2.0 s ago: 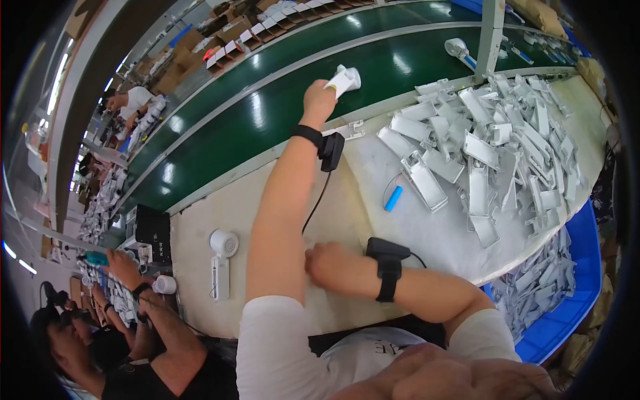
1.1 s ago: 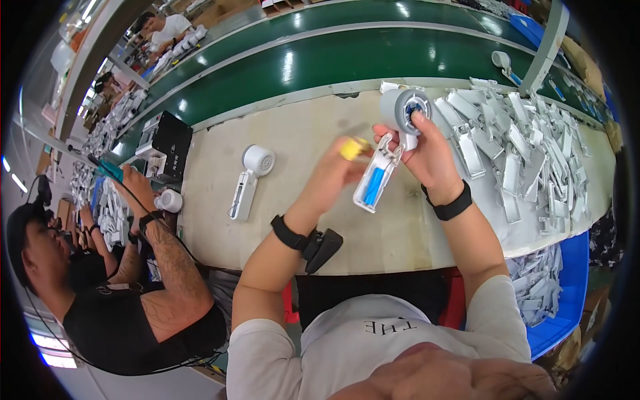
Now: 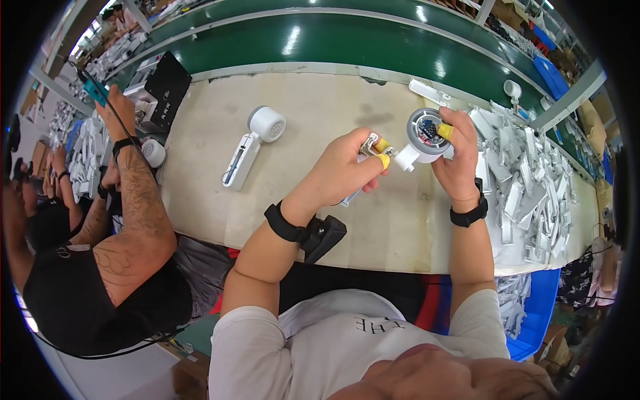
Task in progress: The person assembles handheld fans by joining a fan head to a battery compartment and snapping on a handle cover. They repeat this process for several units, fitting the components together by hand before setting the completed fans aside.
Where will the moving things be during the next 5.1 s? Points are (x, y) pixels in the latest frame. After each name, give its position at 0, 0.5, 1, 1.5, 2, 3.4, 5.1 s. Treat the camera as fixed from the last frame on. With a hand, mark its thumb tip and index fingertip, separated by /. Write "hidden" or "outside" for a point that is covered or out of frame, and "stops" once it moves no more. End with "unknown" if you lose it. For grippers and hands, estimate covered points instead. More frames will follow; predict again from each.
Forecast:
white handheld fan with blue battery: (392, 155) (388, 146) (378, 154) (392, 156) (404, 166) (342, 106) (361, 125)
white plastic handle cover: (429, 93) (429, 93) (429, 93) (429, 93) (429, 93) (430, 154) (381, 142)
left hand: (381, 160)/(386, 153) (375, 162)/(373, 150) (372, 146)/(376, 137) (378, 171)/(375, 157) (401, 184)/(389, 176) (335, 104)/(344, 97) (357, 126)/(359, 109)
right hand: (432, 140)/(438, 127) (429, 155)/(434, 112) (392, 185)/(410, 109) (425, 171)/(423, 126) (424, 166)/(418, 133) (433, 177)/(439, 141) (397, 159)/(401, 133)

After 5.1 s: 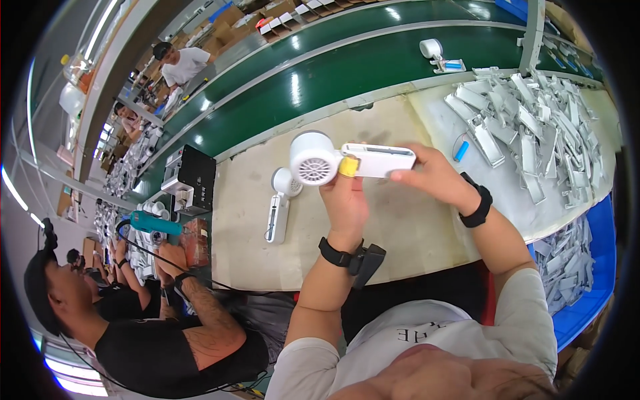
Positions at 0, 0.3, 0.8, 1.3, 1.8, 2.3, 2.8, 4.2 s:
white handheld fan with blue battery: (345, 160) (339, 162) (341, 171) (279, 191) (274, 211) stops
white handheld fan with blue battery: (440, 58) (440, 58) (440, 58) (440, 58) (417, 62) (410, 66) (418, 183) (393, 180)
white plastic handle cover: (378, 163) (375, 167) (376, 182) (324, 205) (273, 226) stops
left hand: (349, 159)/(347, 144) (347, 160)/(347, 142) (342, 169)/(344, 155) (277, 205)/(267, 192) (413, 81)/(399, 78) (406, 71)/(399, 66) (401, 178)/(403, 146) (394, 186)/(392, 179)
right hand: (395, 172)/(391, 147) (396, 173)/(399, 177) (387, 208)/(397, 204) (591, 259)/(570, 266) (585, 201)/(561, 207) (599, 233)/(577, 209) (431, 187)/(412, 130) (429, 164)/(422, 146)

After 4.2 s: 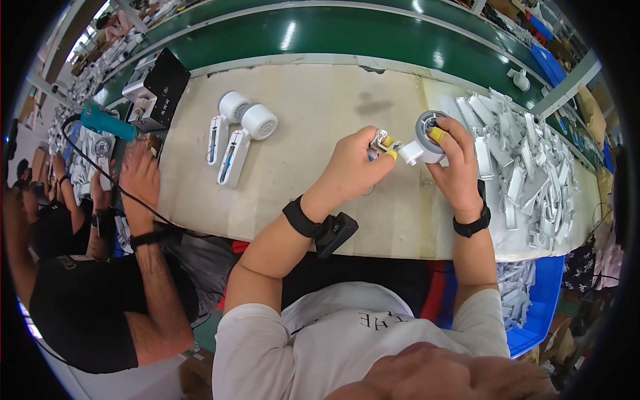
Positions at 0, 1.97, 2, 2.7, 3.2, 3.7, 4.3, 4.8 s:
white handheld fan with blue battery: (400, 152) (367, 119) (368, 119) (349, 121) (348, 116) (256, 129) (271, 137) (271, 137)
white handheld fan with blue battery: (519, 78) (519, 78) (519, 78) (519, 78) (519, 78) (519, 78) (498, 56) (491, 54)
white plastic handle cover: hidden (398, 133) (397, 133) (372, 135) (370, 139) (316, 147) (264, 156) (264, 156)
left hand: (389, 158)/(388, 151) (357, 118)/(364, 110) (357, 119)/(364, 110) (342, 122)/(339, 99) (335, 113)/(345, 99) (254, 139)/(244, 127) (484, 67)/(479, 46) (450, 40)/(447, 37)
right hand: (428, 151)/(436, 131) (398, 155)/(406, 113) (396, 155)/(405, 113) (395, 149)/(390, 135) (381, 163)/(386, 161) (420, 213)/(418, 188) (408, 231)/(403, 212) (429, 204)/(431, 179)

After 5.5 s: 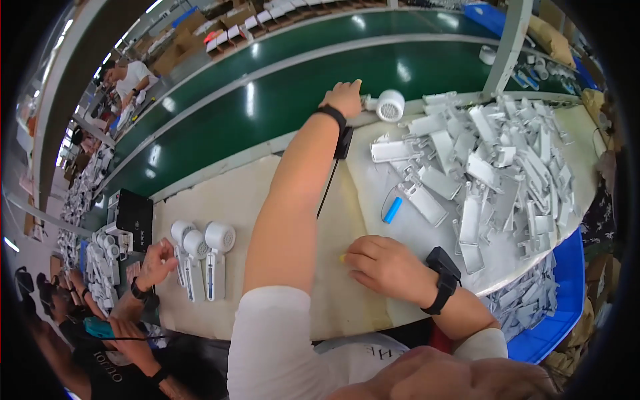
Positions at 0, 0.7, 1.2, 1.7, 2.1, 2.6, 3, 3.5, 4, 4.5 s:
white handheld fan with blue battery: (375, 104) (321, 274) (212, 331) (229, 286) (265, 277) (274, 271) (262, 272) (285, 284) (288, 285) (280, 296)
left hand: (355, 101)/(353, 88) (313, 159)/(342, 172) (248, 244)/(252, 219) (246, 234)/(270, 223) (286, 252)/(296, 243) (296, 255)/(299, 247) (297, 254)/(292, 244) (323, 269)/(319, 256) (326, 271)/(325, 257) (321, 263)/(322, 256)
right hand: (357, 275)/(351, 261) (397, 216)/(414, 163) (314, 302)/(311, 216) (316, 242)/(313, 196) (342, 221)/(335, 212) (347, 217)/(340, 217) (340, 246)/(324, 199) (335, 266)/(317, 225) (325, 240)/(322, 209) (322, 241)/(317, 209)

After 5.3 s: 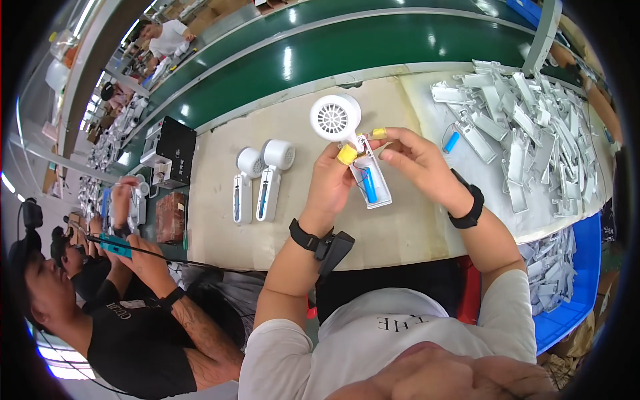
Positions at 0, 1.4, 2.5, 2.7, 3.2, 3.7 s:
white handheld fan with blue battery: (356, 152) (340, 139) (395, 169) (385, 165) (391, 157) (375, 157)
white plastic handle cover: hidden (436, 117) hidden outside hidden hidden
left hand: (349, 144)/(361, 134) (338, 143)/(350, 129) (347, 145)/(365, 142) (339, 139)/(355, 134) (357, 152)/(369, 140) (367, 155)/(377, 141)
right hand: (388, 154)/(378, 130) (440, 135)/(445, 100) unknown

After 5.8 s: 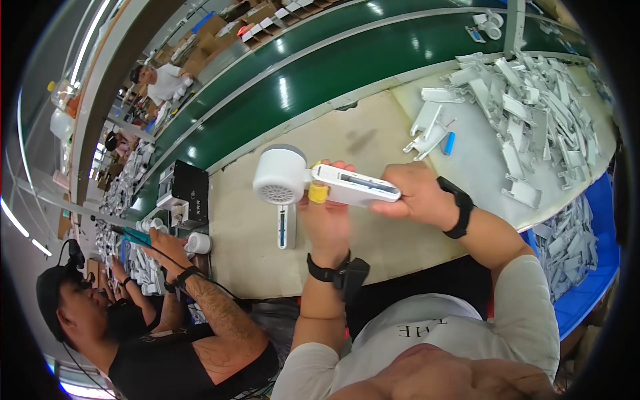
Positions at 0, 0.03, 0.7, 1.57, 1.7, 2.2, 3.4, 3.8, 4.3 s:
white handheld fan with blue battery: (316, 181) (319, 178) (275, 208) (262, 211) stops
white handheld fan with blue battery: (484, 33) (484, 33) (484, 33) (473, 30) (470, 31) (463, 27) (420, 13) (456, 137) (389, 155)
white plastic handle cover: (354, 190) (357, 188) (277, 236) (263, 228) stops
left hand: (321, 183)/(322, 164) (321, 181)/(323, 163) (273, 217)/(263, 207) (461, 43)/(449, 41) (454, 42)/(442, 32) (446, 40)/(435, 27) (391, 17)/(391, 18) (417, 134)/(417, 129) (372, 142)/(392, 137)
right hand: (374, 208)/(386, 190) (372, 209)/(384, 192) (391, 231)/(380, 211) (424, 250)/(427, 245) (430, 236)/(434, 236) (433, 227)/(430, 214) (442, 208)/(437, 185) (461, 161)/(464, 108) (422, 145)/(424, 118)

